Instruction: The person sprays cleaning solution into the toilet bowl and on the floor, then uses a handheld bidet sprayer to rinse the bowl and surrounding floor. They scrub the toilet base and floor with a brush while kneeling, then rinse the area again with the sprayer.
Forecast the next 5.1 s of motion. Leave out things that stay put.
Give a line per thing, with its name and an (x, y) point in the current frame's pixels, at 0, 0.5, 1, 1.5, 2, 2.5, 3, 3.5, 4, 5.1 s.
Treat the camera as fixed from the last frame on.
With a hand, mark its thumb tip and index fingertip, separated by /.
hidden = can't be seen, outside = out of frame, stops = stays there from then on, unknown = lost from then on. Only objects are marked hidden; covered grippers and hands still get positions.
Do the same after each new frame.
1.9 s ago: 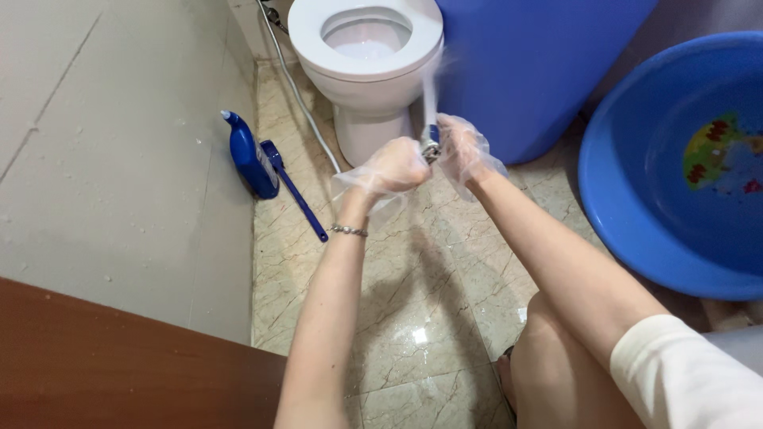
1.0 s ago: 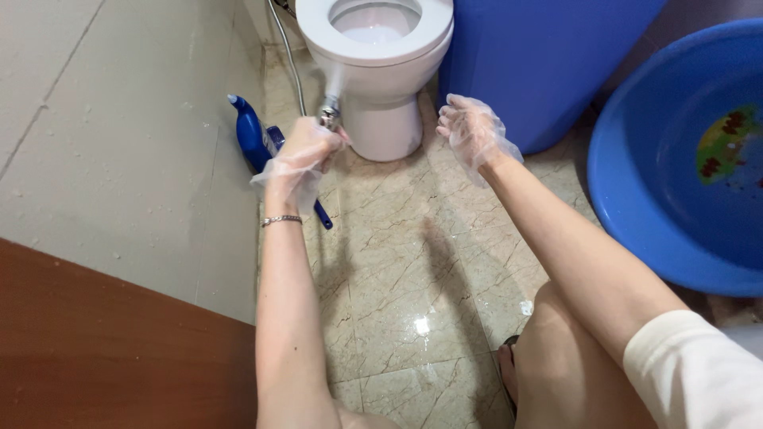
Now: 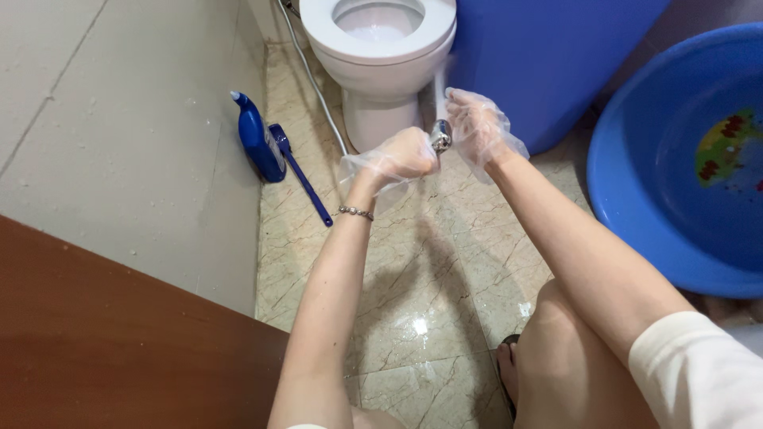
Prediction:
chrome handheld bidet sprayer: (440, 138) (346, 126) (349, 137) (458, 147) (364, 123) (322, 112) (320, 107) (405, 118) (405, 123) outside
left hand: (423, 167)/(418, 171) (349, 158)/(354, 160) (349, 168)/(353, 170) (438, 167)/(441, 177) (359, 150)/(368, 155) (325, 143)/(330, 143) (327, 132)/(337, 131) (397, 146)/(397, 153) (396, 150)/(391, 160) outside
right hand: (453, 92)/(444, 94) (459, 111)/(454, 113) (485, 88)/(483, 107) (467, 99)/(451, 108) (475, 88)/(456, 100) (474, 84)/(453, 92) (471, 92)/(452, 98) (465, 95)/(448, 101) (461, 103)/(452, 102) (426, 72)/(418, 64)

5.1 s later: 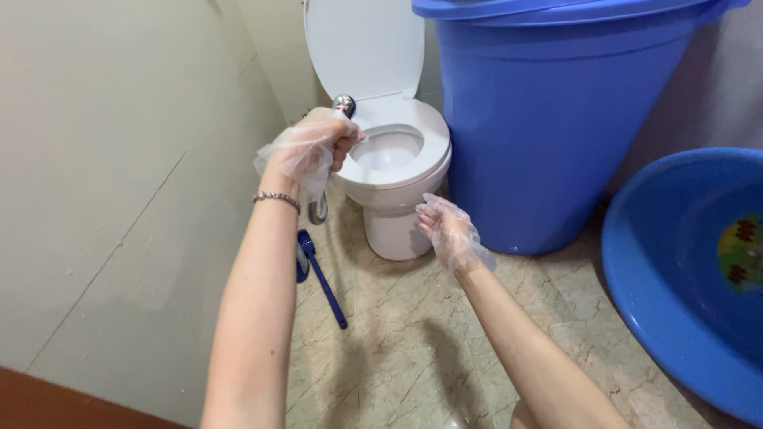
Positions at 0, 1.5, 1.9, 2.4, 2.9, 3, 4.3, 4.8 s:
chrome handheld bidet sprayer: (342, 110) (378, 128) (448, 274) (353, 291) (330, 221) (308, 183) (268, 6) (244, 75)
left hand: (350, 133)/(350, 140) (383, 156)/(374, 164) (429, 292)/(431, 300) (347, 317)/(350, 319) (332, 243)/(330, 246) (314, 204)/(310, 209) (274, 5)/(271, 17) (254, 69)/(258, 77)
right hand: (434, 205)/(427, 196) (457, 207)/(449, 194) (461, 220)/(456, 218) (457, 229)/(449, 229) (357, 218)/(352, 211) (337, 187)/(335, 183) outside outside/(318, 3)

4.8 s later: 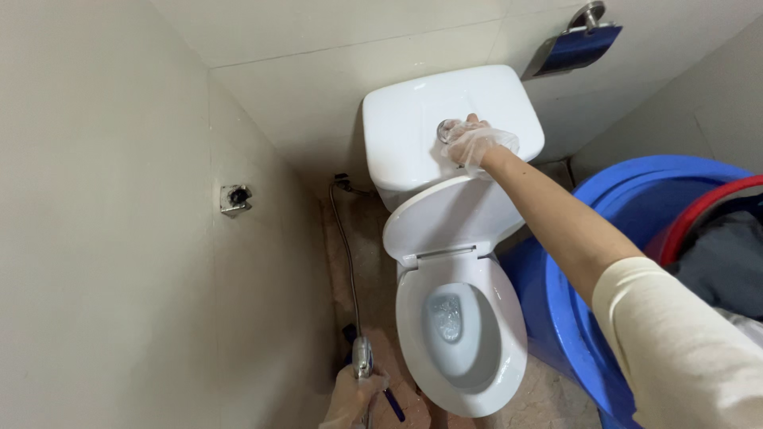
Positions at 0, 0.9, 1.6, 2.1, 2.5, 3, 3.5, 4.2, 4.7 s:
chrome handheld bidet sprayer: (362, 359) (409, 345) outside outside outside outside outside outside outside
left hand: (382, 379)/(383, 376) (422, 369)/(419, 365) outside outside outside outside outside outside outside
right hand: (451, 148)/(446, 129) (449, 147)/(458, 153) outside/(536, 410) outside outside outside outside outside outside

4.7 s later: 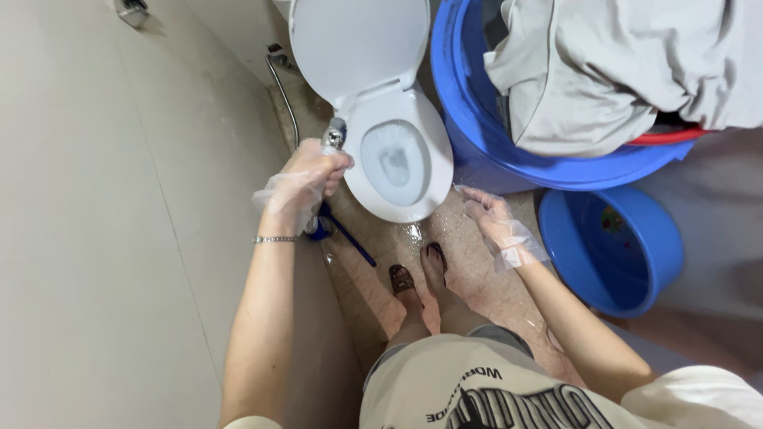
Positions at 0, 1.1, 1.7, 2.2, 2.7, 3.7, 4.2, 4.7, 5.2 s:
chrome handheld bidet sprayer: (335, 136) (395, 82) (298, 22) outside (222, 144) (286, 171) (393, 172) (443, 263) (493, 280)
left hand: (346, 162)/(340, 166) (407, 117)/(389, 128) (319, 56)/(304, 63) (272, 25)/(263, 34) (240, 164)/(241, 166) (291, 189)/(290, 193) (391, 200)/(386, 200) (414, 274)/(411, 275) (464, 282)/(458, 281)
right hand: (467, 206)/(460, 188) (470, 209)/(465, 190) (460, 196)/(454, 179) (449, 121)/(441, 99) (455, 142)/(445, 122) (455, 159)/(444, 142) (496, 193)/(487, 176) (567, 268)/(561, 256) (574, 288)/(570, 278)

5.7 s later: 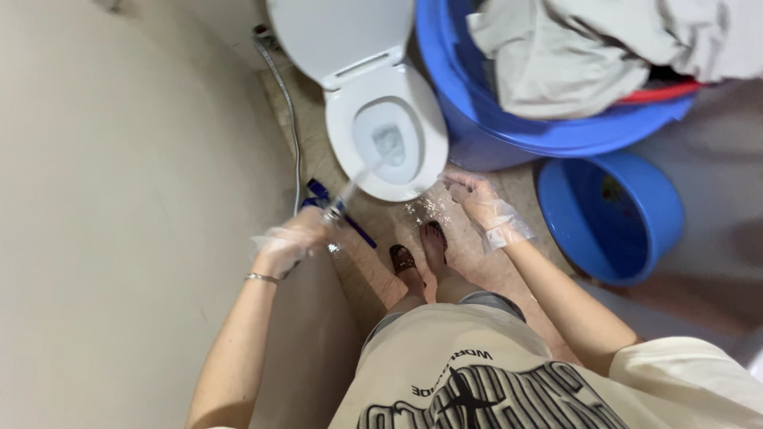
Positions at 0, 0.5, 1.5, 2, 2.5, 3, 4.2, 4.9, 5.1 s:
chrome handheld bidet sprayer: (334, 212) (188, 181) (235, 141) (247, 124) (296, 154) (324, 171) (190, 133) (206, 159) (167, 125)
left hand: (338, 236)/(325, 239) (213, 195)/(211, 200) (258, 162)/(250, 167) (268, 147)/(266, 158) (309, 175)/(301, 180) (336, 195)/(332, 196) (214, 151)/(214, 155) (213, 166)/(220, 170) (199, 135)/(196, 147)
right hand: (452, 192)/(445, 178) (390, 168)/(382, 157) (347, 114)/(342, 105) (416, 85)/(407, 92) (444, 115)/(442, 120) (446, 123)/(441, 124) (426, 134)/(421, 132) (410, 127)/(408, 121) (370, 108)/(367, 105)

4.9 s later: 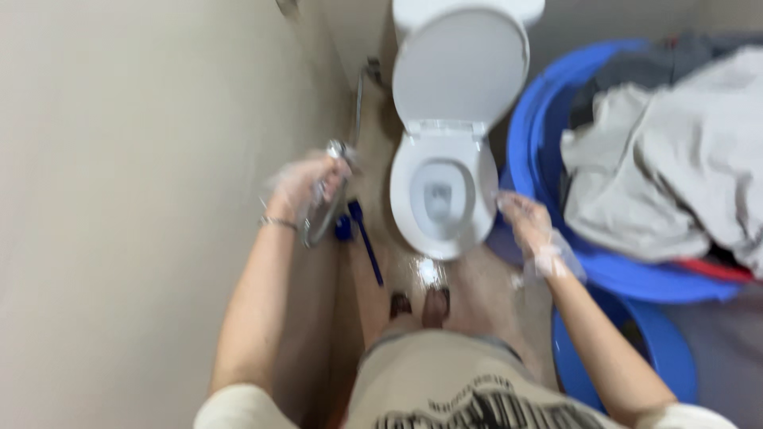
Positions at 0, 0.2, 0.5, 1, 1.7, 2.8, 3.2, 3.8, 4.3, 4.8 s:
chrome handheld bidet sprayer: (339, 155) (320, 115) outside outside hidden hidden hidden hidden hidden hidden
blue toilet cleaner bottle: (343, 228) (343, 228) (343, 228) (343, 228) (343, 228) (343, 228) (356, 222) (385, 192) (383, 156) (387, 163)
blue long-handled scrub brush: (367, 243) (367, 243) (367, 243) (367, 243) (367, 243) (367, 243) (377, 236) (417, 240) (418, 229) (414, 229)
left hand: (340, 163)/(344, 169) (339, 133)/(332, 142) outside outside outside (363, 231)/(338, 230) (364, 226)/(350, 223) (378, 176)/(389, 175) (375, 149)/(385, 145) (378, 155)/(389, 152)
right hand: (502, 203)/(499, 197) (479, 173)/(474, 169) (440, 83)/(436, 79) (434, 49)/(430, 50) (441, 100)/(437, 99) (371, 243)/(374, 242) (379, 255)/(383, 252) (420, 252)/(428, 253) (417, 241)/(422, 247) (414, 241)/(420, 251)

